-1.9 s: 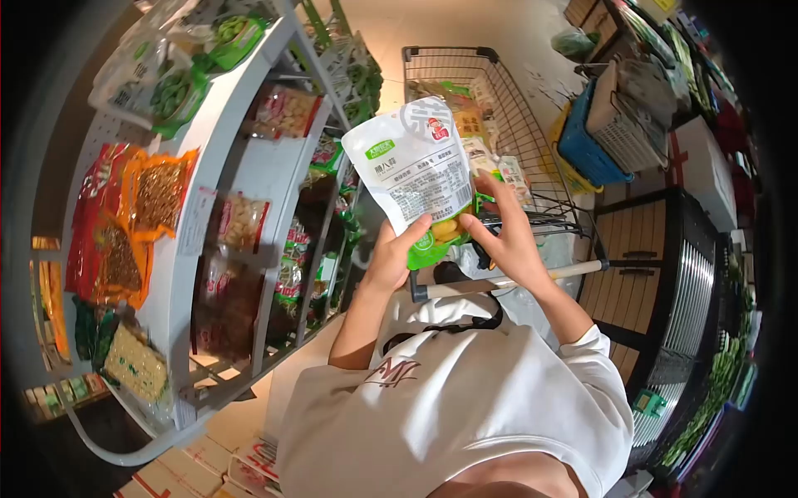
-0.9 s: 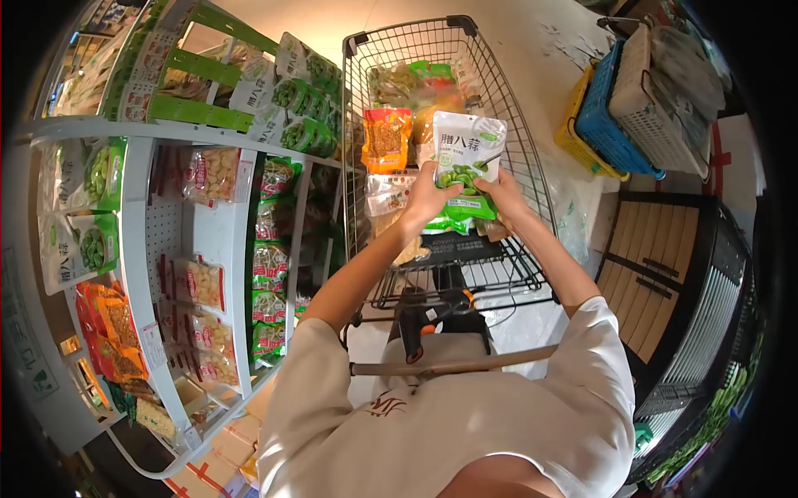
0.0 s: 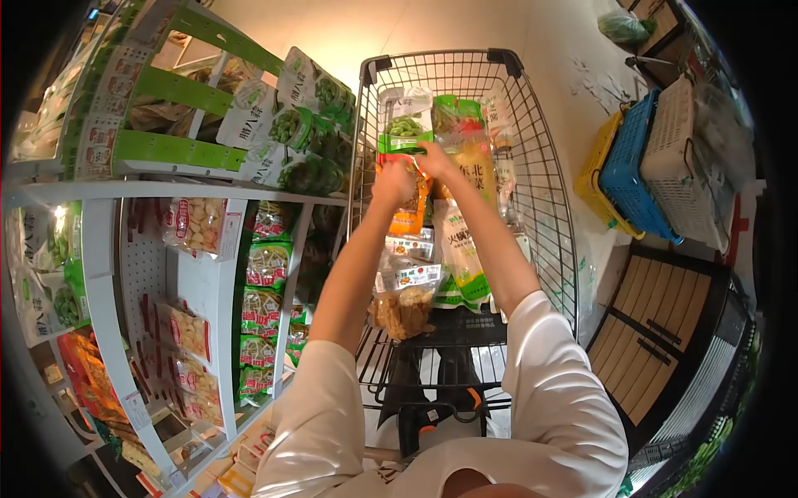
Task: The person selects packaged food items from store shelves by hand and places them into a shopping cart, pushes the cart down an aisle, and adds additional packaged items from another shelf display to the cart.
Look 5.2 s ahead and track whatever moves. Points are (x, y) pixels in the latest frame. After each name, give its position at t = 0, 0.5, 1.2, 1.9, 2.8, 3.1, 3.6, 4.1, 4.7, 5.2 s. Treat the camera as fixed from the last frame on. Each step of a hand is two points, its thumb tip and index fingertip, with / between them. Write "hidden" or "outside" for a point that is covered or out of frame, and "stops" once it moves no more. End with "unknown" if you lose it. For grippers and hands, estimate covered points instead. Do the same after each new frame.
white and green pickled garlic pouch: (52, 303) (52, 303) (48, 300) (68, 405) (306, 445) (356, 440) (332, 461) (344, 446) (463, 418) (474, 353)
left hand: (408, 176)/(405, 165) (319, 348)/(335, 354) (54, 332)/(50, 341) (80, 457)/(70, 435) (307, 497)/(297, 473) outside/(276, 496) outside/(350, 485) outside/(351, 477) (430, 482)/(407, 440) (459, 422)/(436, 376)
right hand: (416, 155)/(417, 144) (432, 297)/(433, 300) (60, 337)/(46, 309) (102, 471)/(85, 430) outside/(336, 476) outside/(388, 487) outside outside/(425, 497) (465, 487)/(464, 454) (482, 407)/(491, 371)

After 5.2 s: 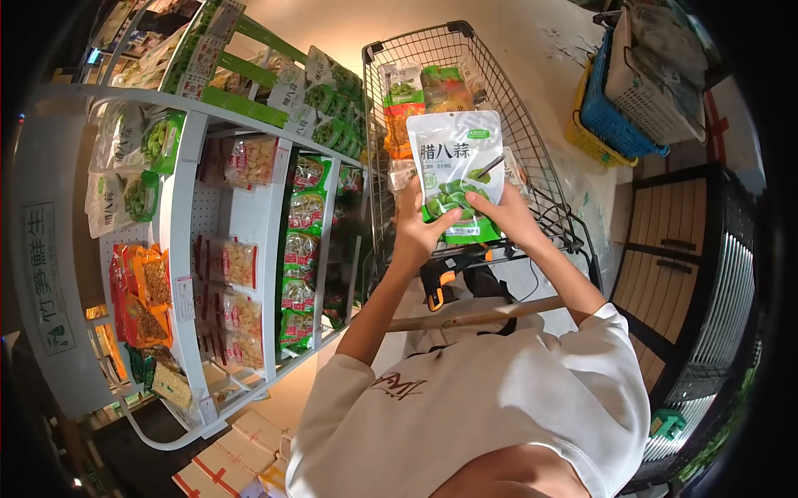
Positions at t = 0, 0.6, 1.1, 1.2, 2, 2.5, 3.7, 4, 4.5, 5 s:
white and green pickled garlic pouch: (459, 176) (413, 93) (401, 83) stops
white and green pickled garlic pouch: (140, 137) (140, 137) (140, 137) (140, 137) (128, 142) (94, 172) (420, 218) (431, 196) (377, 206) (390, 211)
left hand: (457, 213)/(429, 174) (410, 99)/(394, 89) (406, 114)/(395, 101) (408, 117)/(397, 106) (142, 142)/(136, 166) (111, 181)/(116, 187) (414, 245)/(387, 222) (407, 265)/(367, 239) (374, 241)/(378, 207) (384, 242)/(386, 214)
right hand: (470, 198)/(471, 177) (417, 96)/(426, 90) (409, 97)/(409, 86) (416, 104)/(417, 96) (186, 200)/(181, 184) (252, 162)/(258, 141) (440, 256)/(437, 221) (446, 235)/(448, 200) (443, 245)/(459, 193) (440, 243)/(442, 212)

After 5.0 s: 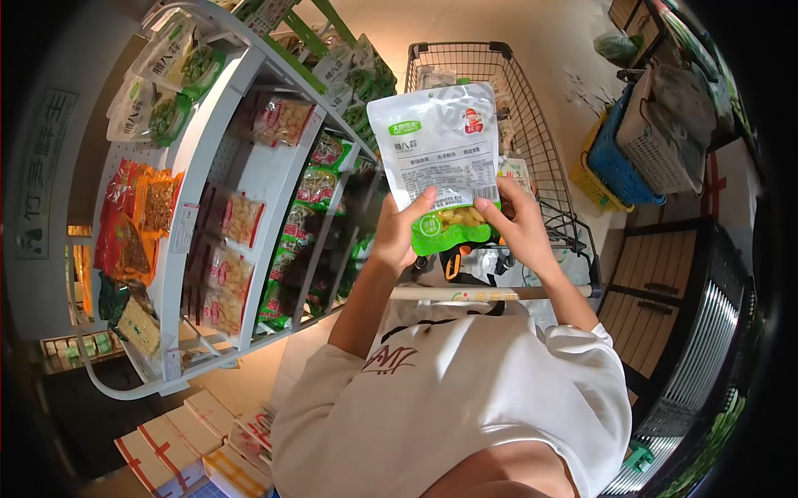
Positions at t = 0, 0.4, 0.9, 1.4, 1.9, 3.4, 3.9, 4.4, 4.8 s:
white and green pickled garlic pouch: (439, 168) (457, 146) (471, 180) (468, 140) (436, 128) (456, 86) (434, 80) stops
left hand: (434, 190)/(435, 170) (468, 203)/(459, 167) (461, 194)/(440, 170) (464, 137)/(448, 115) (438, 140)/(432, 133) (356, 350)/(355, 352) (365, 349)/(362, 351) (307, 269)/(317, 271) (149, 275)/(145, 275)
right hand: (480, 204)/(484, 180) (446, 236)/(473, 171) (487, 199)/(478, 190) (478, 133)/(476, 136) (444, 141)/(445, 140) (464, 75)/(462, 74) (439, 81)/(445, 77) (373, 98)/(384, 113) (150, 219)/(140, 202)

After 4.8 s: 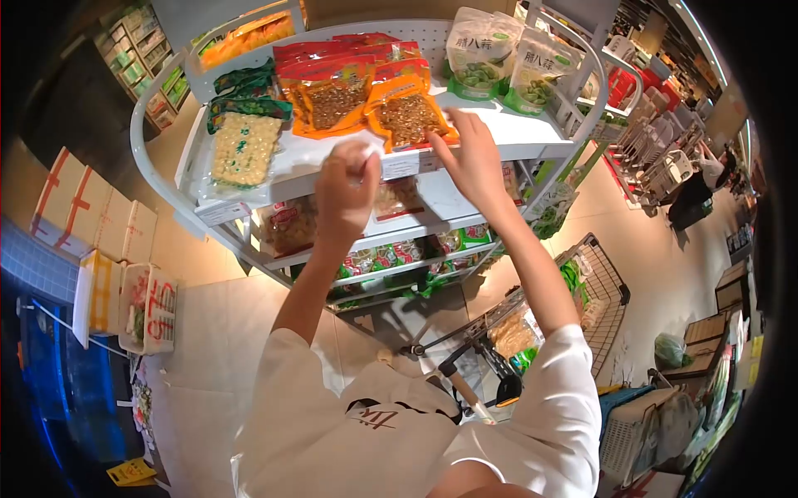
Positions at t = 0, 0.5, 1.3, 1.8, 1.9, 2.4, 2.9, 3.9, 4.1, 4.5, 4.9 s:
orange pouch of pickled vegetables: (407, 117) (417, 98) (535, 304) (579, 332) (588, 334) (580, 319) (567, 336) (559, 294) stops
left hand: (373, 158)/(365, 150) (392, 111)/(366, 93) (521, 265)/(526, 279) (569, 324)/(567, 312) (570, 341)/(575, 316) (585, 329)/(587, 318) (572, 346)/(571, 331) (561, 303)/(565, 293) (552, 309)/(551, 303) (524, 300)/(525, 301) (366, 281)/(365, 284)
right hand: (437, 134)/(451, 115) (420, 108)/(447, 92) (539, 332)/(558, 309) (589, 355)/(596, 337) (595, 355)/(604, 338) (602, 369)/(620, 355) (588, 369)/(599, 360) (559, 302)/(565, 303) (548, 306)/(554, 305) (567, 310)/(564, 309) (409, 275)/(409, 262)

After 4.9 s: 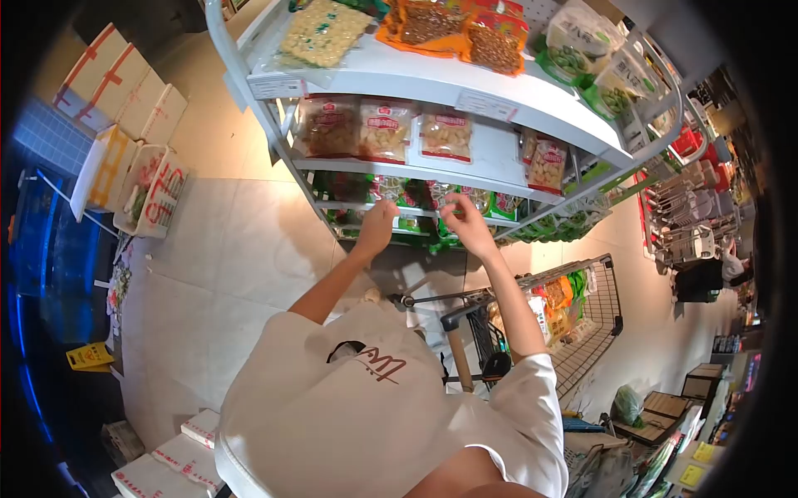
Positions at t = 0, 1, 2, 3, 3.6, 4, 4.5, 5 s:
clear and red packet of white garlic: (385, 131) (403, 161) (455, 175) (510, 260) (540, 373) (553, 341) (583, 319) (583, 319)
left hand: (397, 205)/(393, 209) (384, 159)/(389, 150) (446, 217)/(447, 177) (497, 286)/(513, 265) (554, 369)/(554, 356) (568, 339)/(574, 334) (584, 330)/(586, 324) (548, 286)/(535, 296)
right hand: (443, 213)/(446, 202) (414, 168)/(417, 164) (414, 258)/(439, 215) (479, 299)/(529, 290) (565, 383)/(565, 378) (570, 354)/(569, 354) (566, 340)/(564, 340) (568, 324)/(560, 332)

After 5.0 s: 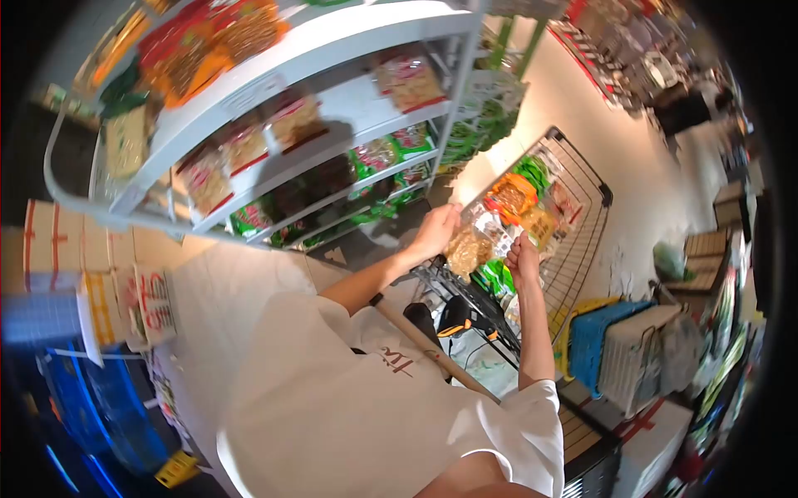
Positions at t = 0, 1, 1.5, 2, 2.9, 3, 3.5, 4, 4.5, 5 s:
green pouch of pickled beans: hidden (259, 218) (244, 241) (334, 247) (555, 325) (564, 321) (520, 302) (549, 313) (533, 281) (517, 274)
left hand: (459, 206)/(454, 223) (255, 212)/(249, 210) (255, 256)/(247, 243) (331, 267)/(342, 253) (518, 359)/(532, 314) (533, 380)/(539, 320) (506, 330)/(522, 312) (515, 360)/(541, 316) (522, 281)/(520, 270) (504, 288)/(495, 282)
right hand: (524, 229)/(518, 243) (265, 204)/(267, 194) (249, 237)/(245, 234) (351, 275)/(378, 237) (549, 348)/(570, 328) (547, 347)/(577, 328) (521, 355)/(541, 336) (538, 318)/(534, 307) (537, 283)/(534, 279) (514, 297)/(513, 299)

